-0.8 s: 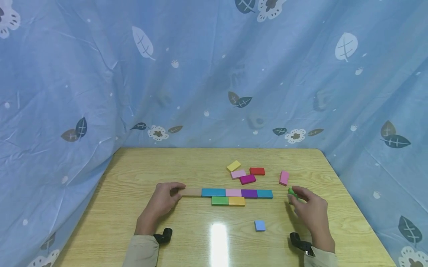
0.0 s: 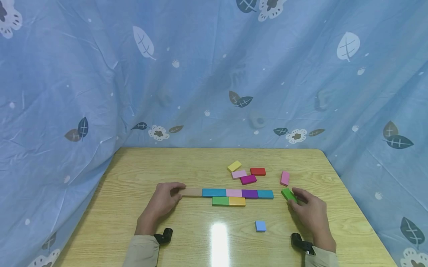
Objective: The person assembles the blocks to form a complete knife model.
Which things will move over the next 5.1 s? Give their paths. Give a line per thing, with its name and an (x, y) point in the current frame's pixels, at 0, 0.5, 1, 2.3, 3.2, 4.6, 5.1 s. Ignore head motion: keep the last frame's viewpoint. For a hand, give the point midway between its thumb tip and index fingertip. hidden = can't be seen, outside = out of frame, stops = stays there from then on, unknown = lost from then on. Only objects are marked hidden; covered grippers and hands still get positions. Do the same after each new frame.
dark green rectangular block: (289, 195) (293, 196) (291, 196) (223, 212) (219, 213) stops
right hand: (294, 196) (300, 198) (299, 197) (230, 214) (222, 215) (262, 186) (282, 181)

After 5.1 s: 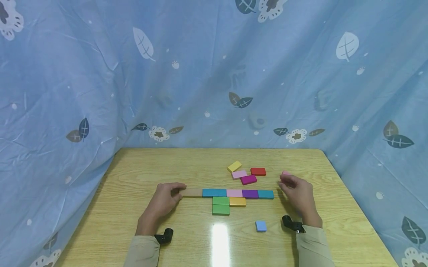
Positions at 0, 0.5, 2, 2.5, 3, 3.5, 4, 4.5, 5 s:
bright pink rectangular block: (286, 174) (297, 183) (285, 191) (251, 202) (239, 208) stops
right hand: (282, 181) (299, 190) (293, 193) (257, 203) (246, 209) (244, 211) (242, 212) (242, 211) (253, 194)

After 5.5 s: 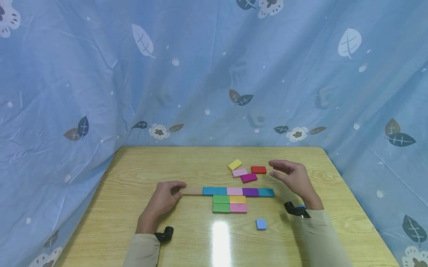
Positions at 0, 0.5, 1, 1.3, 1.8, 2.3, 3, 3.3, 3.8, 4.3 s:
red rectangular block: (259, 170) (259, 170) (258, 169) (258, 170) (262, 169) (252, 189) (229, 218) (223, 225) (222, 226) (221, 219)
right hand: (271, 168) (266, 166) (265, 169) (265, 169) (268, 169) (260, 189) (236, 218) (229, 226) (227, 230) (224, 223)

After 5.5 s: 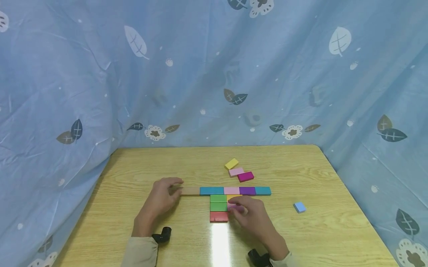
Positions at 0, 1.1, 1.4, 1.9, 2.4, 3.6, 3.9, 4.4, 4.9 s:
magenta rectangular block: (245, 177) (245, 177) (245, 177) (245, 176) (246, 176) (243, 210) (238, 214) stops
left hand: (185, 189) (220, 219) stops
right hand: (232, 207) (259, 165) (256, 165) (251, 173) (253, 174) (252, 211) (246, 214) (243, 216) (241, 217)

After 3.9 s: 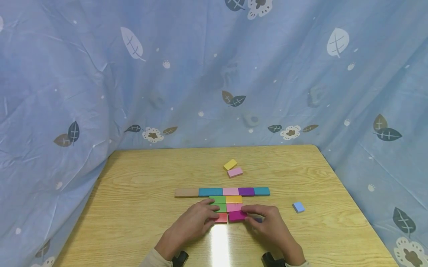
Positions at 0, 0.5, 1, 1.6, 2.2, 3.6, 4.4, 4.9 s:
pale pink rectangular block: (235, 172) (235, 172) (235, 172) (235, 172) (235, 172) (235, 172) (237, 172) (262, 182)
left hand: (219, 221) (219, 221) (220, 221) (219, 220) (226, 220) (238, 221) stops
right hand: (245, 216) (243, 218) (241, 219) (241, 219) (249, 203) (241, 168) (242, 171) (269, 183)

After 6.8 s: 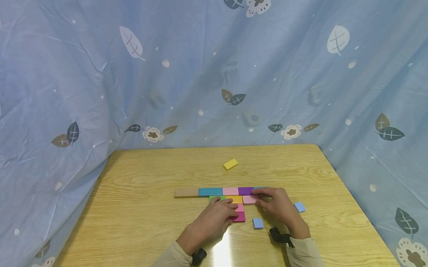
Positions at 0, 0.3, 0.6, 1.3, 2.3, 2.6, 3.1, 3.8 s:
yellow rectangular block: (231, 164) (231, 164) (231, 164) (231, 164) (230, 164) (230, 165) (230, 163) (258, 182)
right hand: (255, 199) (255, 199) (254, 200) (245, 164) (233, 159) (234, 162) (234, 161) (264, 182)

